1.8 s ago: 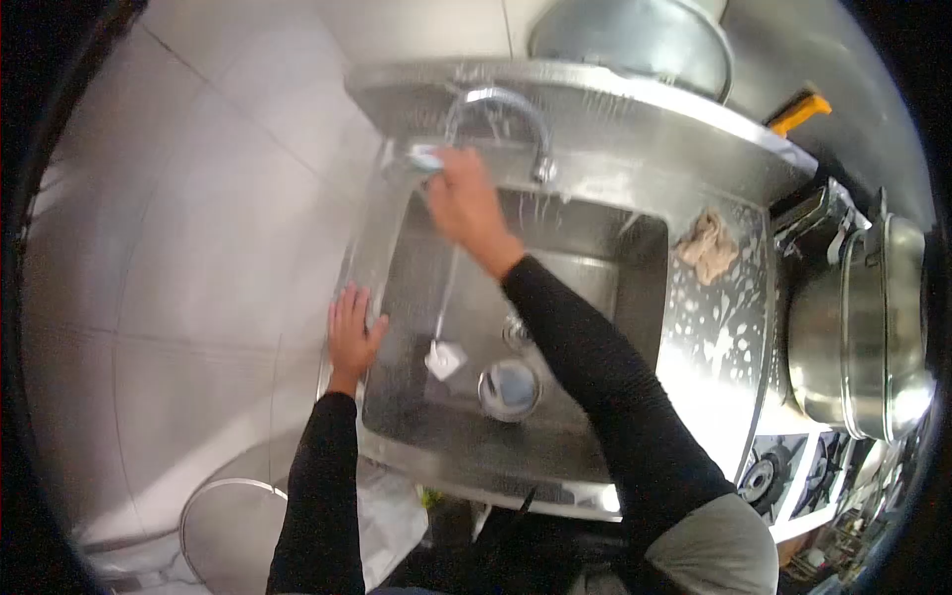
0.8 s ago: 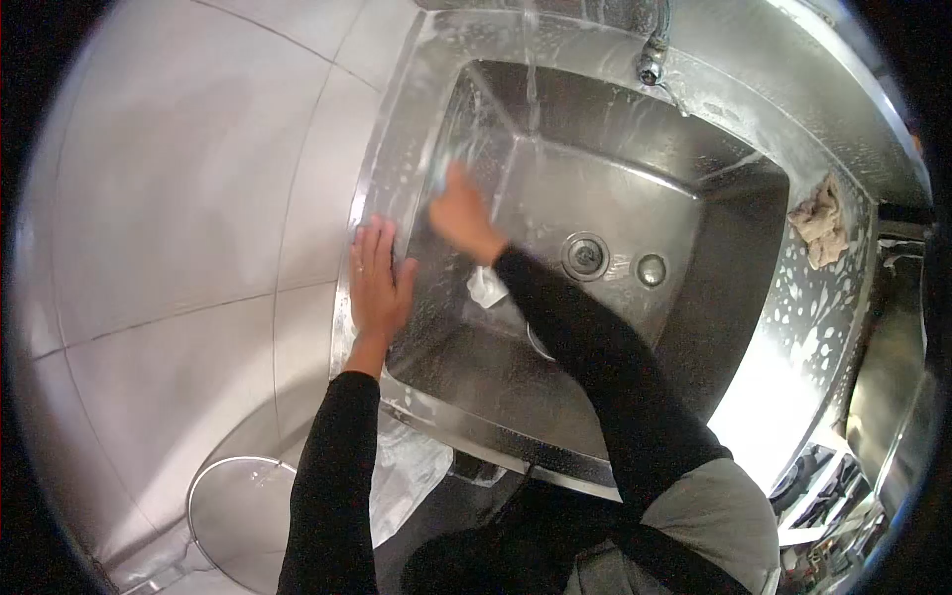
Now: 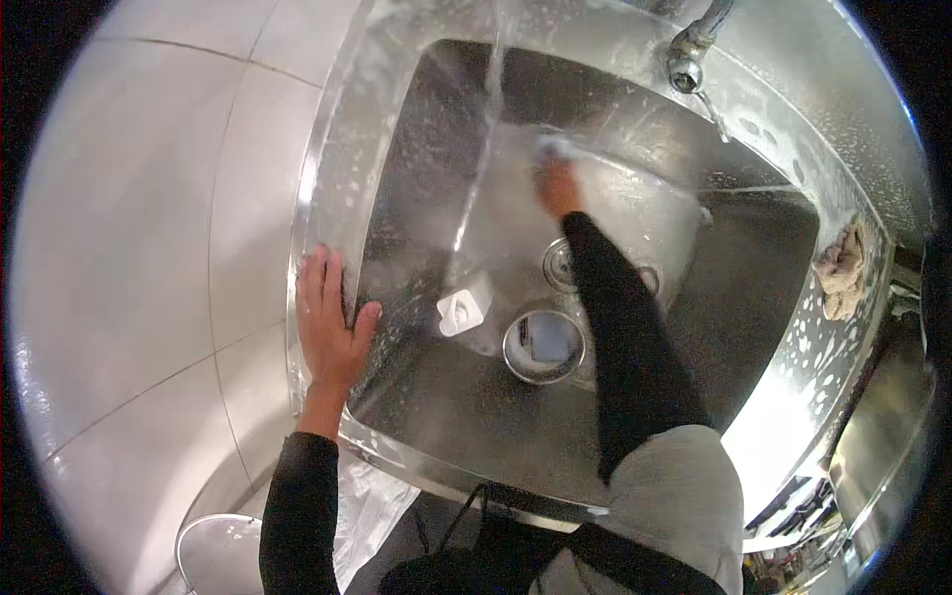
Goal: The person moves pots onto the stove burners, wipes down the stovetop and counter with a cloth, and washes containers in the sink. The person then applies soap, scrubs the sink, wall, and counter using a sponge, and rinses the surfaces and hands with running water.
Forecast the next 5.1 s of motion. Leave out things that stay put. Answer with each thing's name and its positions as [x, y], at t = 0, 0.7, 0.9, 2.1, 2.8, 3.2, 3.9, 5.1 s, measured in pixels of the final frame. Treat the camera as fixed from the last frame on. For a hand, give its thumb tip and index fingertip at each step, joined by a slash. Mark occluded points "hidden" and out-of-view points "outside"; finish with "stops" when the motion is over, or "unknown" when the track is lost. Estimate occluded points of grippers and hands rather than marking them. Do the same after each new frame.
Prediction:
green and grey sponge: [552, 150] [456, 52] [784, 203] [732, 191] [729, 195] [602, 393] [497, 200] [584, 359]
small steel bowl: [543, 347] [543, 347] [543, 347] [543, 347] [543, 347] [543, 347] [543, 347] [600, 365]
left hand: [375, 300]/[335, 253] [367, 310]/[334, 263] [368, 305]/[333, 261] [369, 299]/[339, 257] [358, 321]/[330, 273] [362, 312]/[329, 266] stops
right hand: [532, 176]/[543, 157] [485, 128]/[482, 70] [743, 198]/[754, 181] [680, 185]/[682, 181] [719, 249]/[720, 218] [612, 388]/[609, 365] [500, 219]/[501, 203] [580, 371]/[591, 355]

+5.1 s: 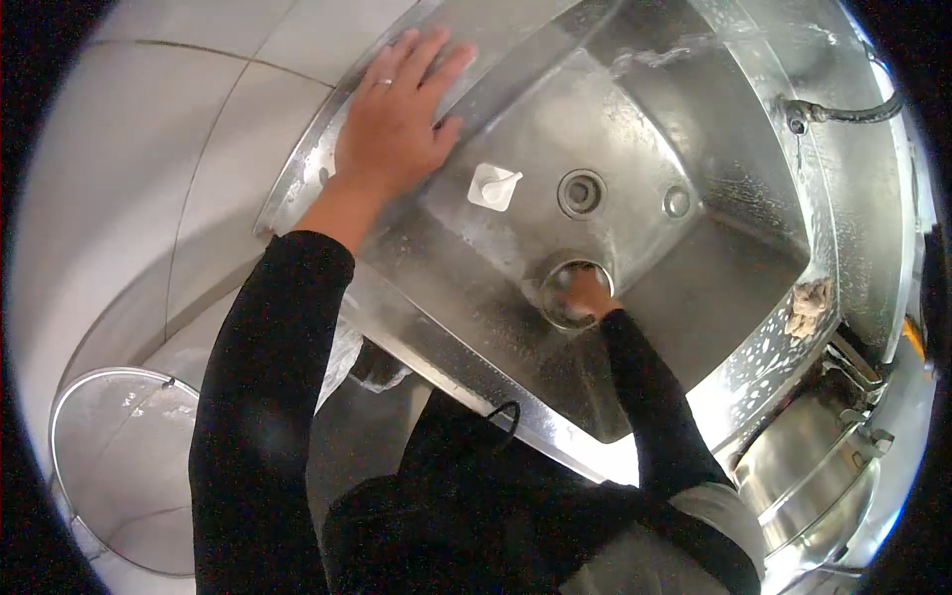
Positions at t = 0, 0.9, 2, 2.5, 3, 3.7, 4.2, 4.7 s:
green and grey sponge: [567, 283] [544, 180] [563, 222] [625, 244] [563, 274] [634, 217] [611, 246] [608, 279]
small steel bowl: [576, 295] [579, 303] [579, 303] [579, 303] [496, 232] [482, 225] stops
left hand: [450, 112]/[471, 50] [450, 106]/[473, 46] [452, 110]/[478, 52] [467, 118]/[492, 55] [457, 112]/[484, 51] [458, 112]/[487, 52] [460, 116]/[488, 54] [457, 120]/[475, 53]
right hand: [560, 292]/[572, 282] [539, 191]/[541, 164] [560, 227]/[566, 217] [618, 246]/[619, 249] [561, 278]/[569, 267] [632, 229]/[639, 217] [611, 252]/[614, 245] [531, 263]/[531, 252]

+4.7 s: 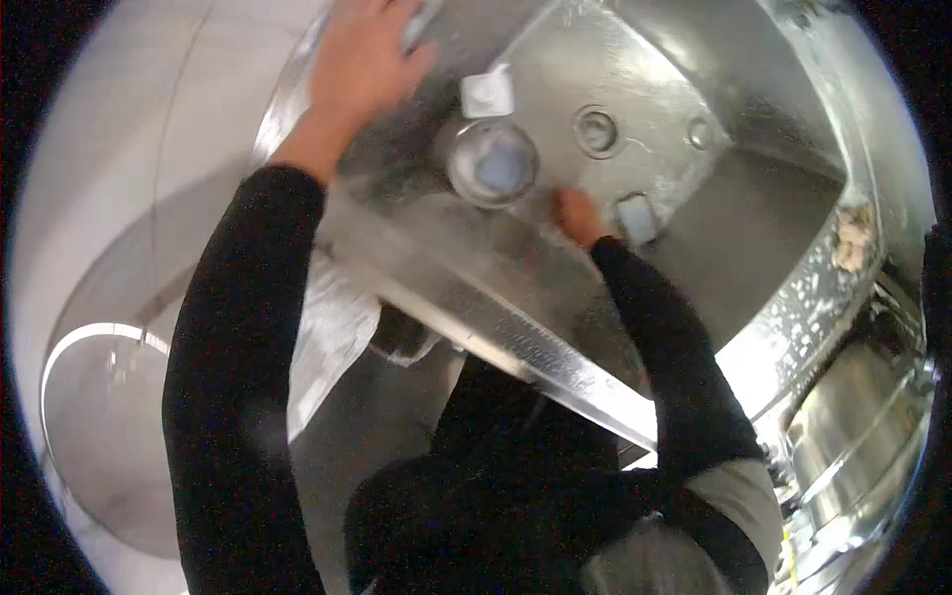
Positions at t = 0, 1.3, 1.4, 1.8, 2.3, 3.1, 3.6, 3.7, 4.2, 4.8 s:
green and grey sponge: [637, 219] [597, 109] [670, 17] outside hidden [525, 143] [573, 169] [621, 140] [672, 29] [668, 23]
small steel bowl: [492, 164] [492, 164] [492, 164] [492, 164] [492, 164] [492, 164] [560, 161] [607, 131] [657, 23] [643, 21]
left hand: [431, 43]/outside [414, 46]/outside [409, 42]/outside unknown
right hand: [552, 208]/[551, 197] [595, 112]/[611, 102] [669, 34]/outside unknown

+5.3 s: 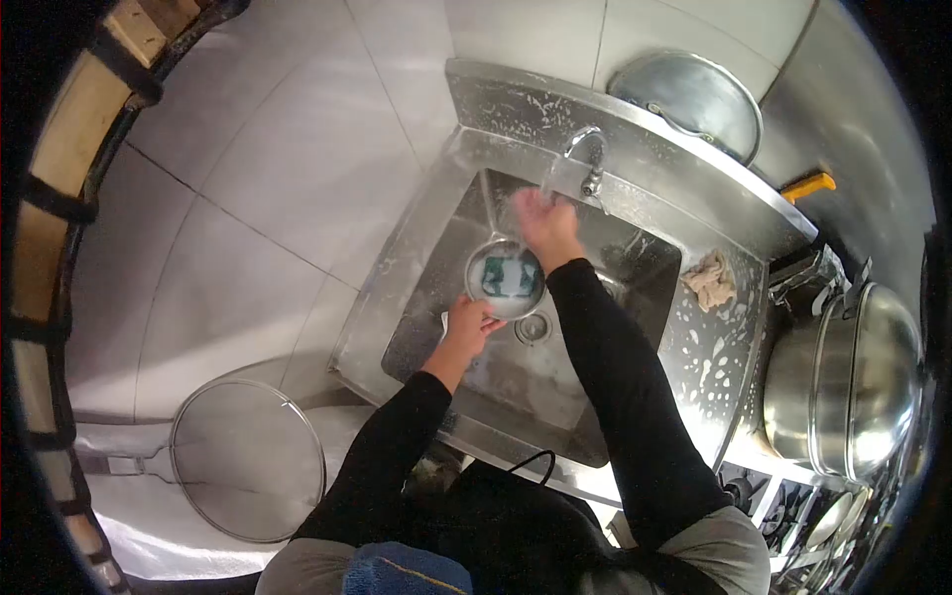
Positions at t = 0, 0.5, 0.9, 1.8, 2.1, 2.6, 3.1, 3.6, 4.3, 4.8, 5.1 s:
green and grey sponge: [509, 277] [486, 299] [480, 313] [467, 321] [464, 319] [468, 311] [465, 315] [473, 146] [472, 130] stops
small steel bowl: [504, 280] [481, 302] [474, 316] [462, 324] [459, 321] [462, 315] [458, 316] [471, 147] [479, 137] stops
curved chrome faucet spout: [591, 132] [591, 132] [591, 132] [591, 132] [591, 132] [591, 132] [591, 132] [599, 140] [618, 151] stops
left hand: [489, 307]/[486, 295] [467, 334]/[466, 319] [462, 350]/[461, 336] [448, 356]/[446, 339] [447, 354]/[442, 338] [451, 349]/[445, 332] [444, 352]/[438, 337] [466, 164]/[463, 170] [597, 215]/[619, 220] [626, 204]/[646, 205] [608, 217]/[627, 219]
right hand: [557, 197]/[536, 186] [564, 162]/[552, 144] [572, 203]/[559, 189] [594, 164]/[587, 163] [554, 88]/[561, 88] [560, 175]/[537, 167] [534, 142]/[526, 135] [583, 137]/[587, 134] [655, 255]/[641, 233] [686, 239]/[677, 223] [661, 253]/[648, 236]

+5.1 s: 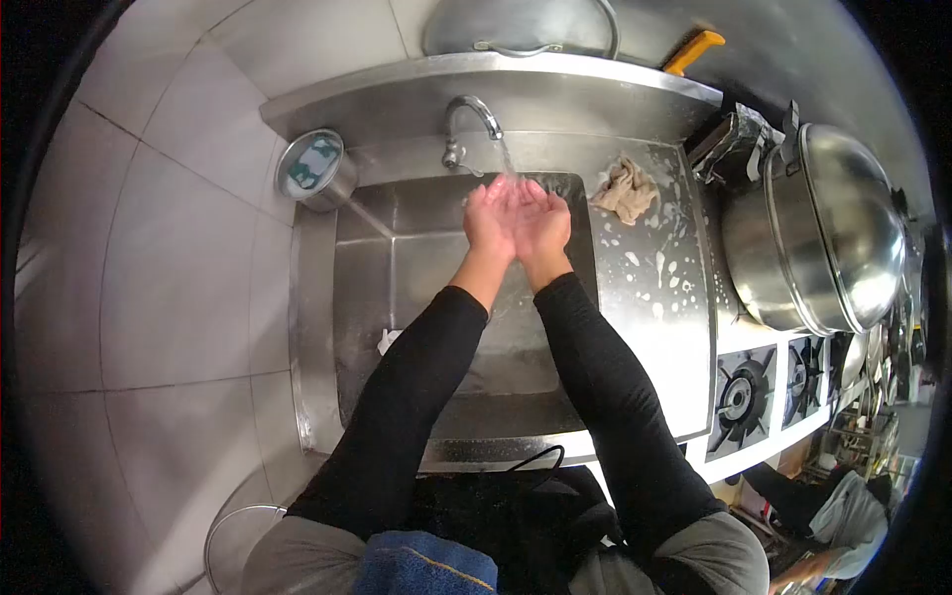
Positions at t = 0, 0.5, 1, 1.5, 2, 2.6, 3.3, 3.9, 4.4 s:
left hand: [478, 183]/[501, 174] [563, 107]/[588, 104] [460, 190]/[475, 184] [384, 218]/[415, 202] [422, 210]/[441, 189] [161, 263]/[172, 261] [379, 303]/[358, 283] [244, 374]/[245, 340] [500, 172]/[506, 174]
right hand: [553, 192]/[531, 182] [622, 146]/[610, 135] [501, 181]/[485, 188] [480, 129]/[447, 138] [501, 187]/[474, 182] [254, 208]/[245, 186] [419, 193]/[410, 188] [442, 207]/[430, 208] [559, 237]/[554, 230]

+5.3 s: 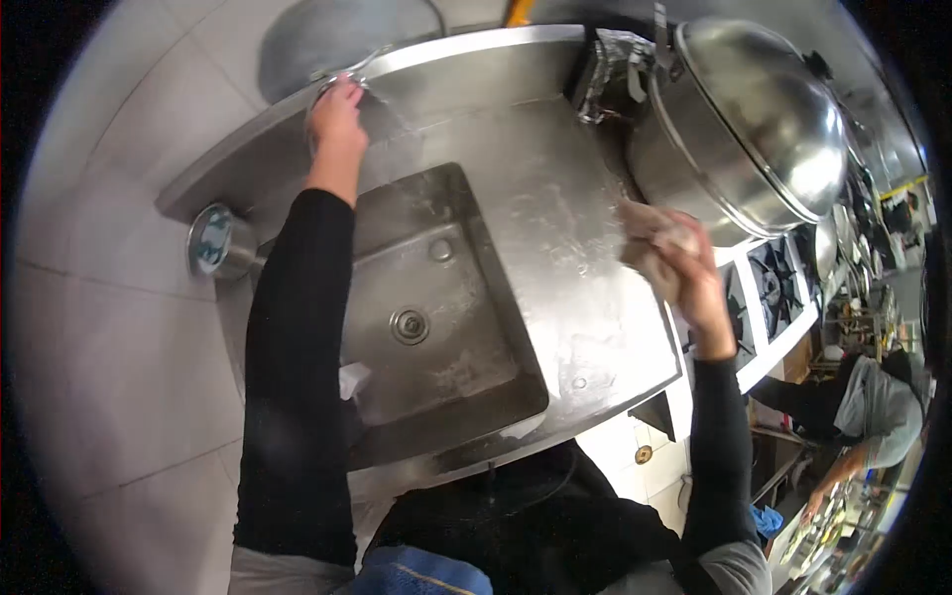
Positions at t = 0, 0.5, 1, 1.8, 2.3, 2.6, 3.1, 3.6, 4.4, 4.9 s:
beige cloth: [654, 245] [723, 347] [679, 372] [637, 276] [651, 347] [595, 207] [468, 225] [656, 326] [569, 458] [687, 342]
left hand: [344, 72]/[348, 78] [643, 443]/[660, 404] [485, 305]/[451, 286] [542, 247]/[525, 211] [640, 314]/[644, 267] [445, 215]/[422, 197] [647, 377]/[650, 350] [577, 346]/[550, 314] [387, 458]/[385, 449] [662, 418]/[666, 382]
right hand: [664, 246]/[666, 211] [726, 364]/[732, 332] [668, 400]/[683, 369] [639, 299]/[649, 280] [628, 375]/[656, 336] [573, 233]/[591, 193] [494, 237]/[483, 214] [661, 334]/[656, 318] [569, 433]/[551, 434] [697, 350]/[685, 331]

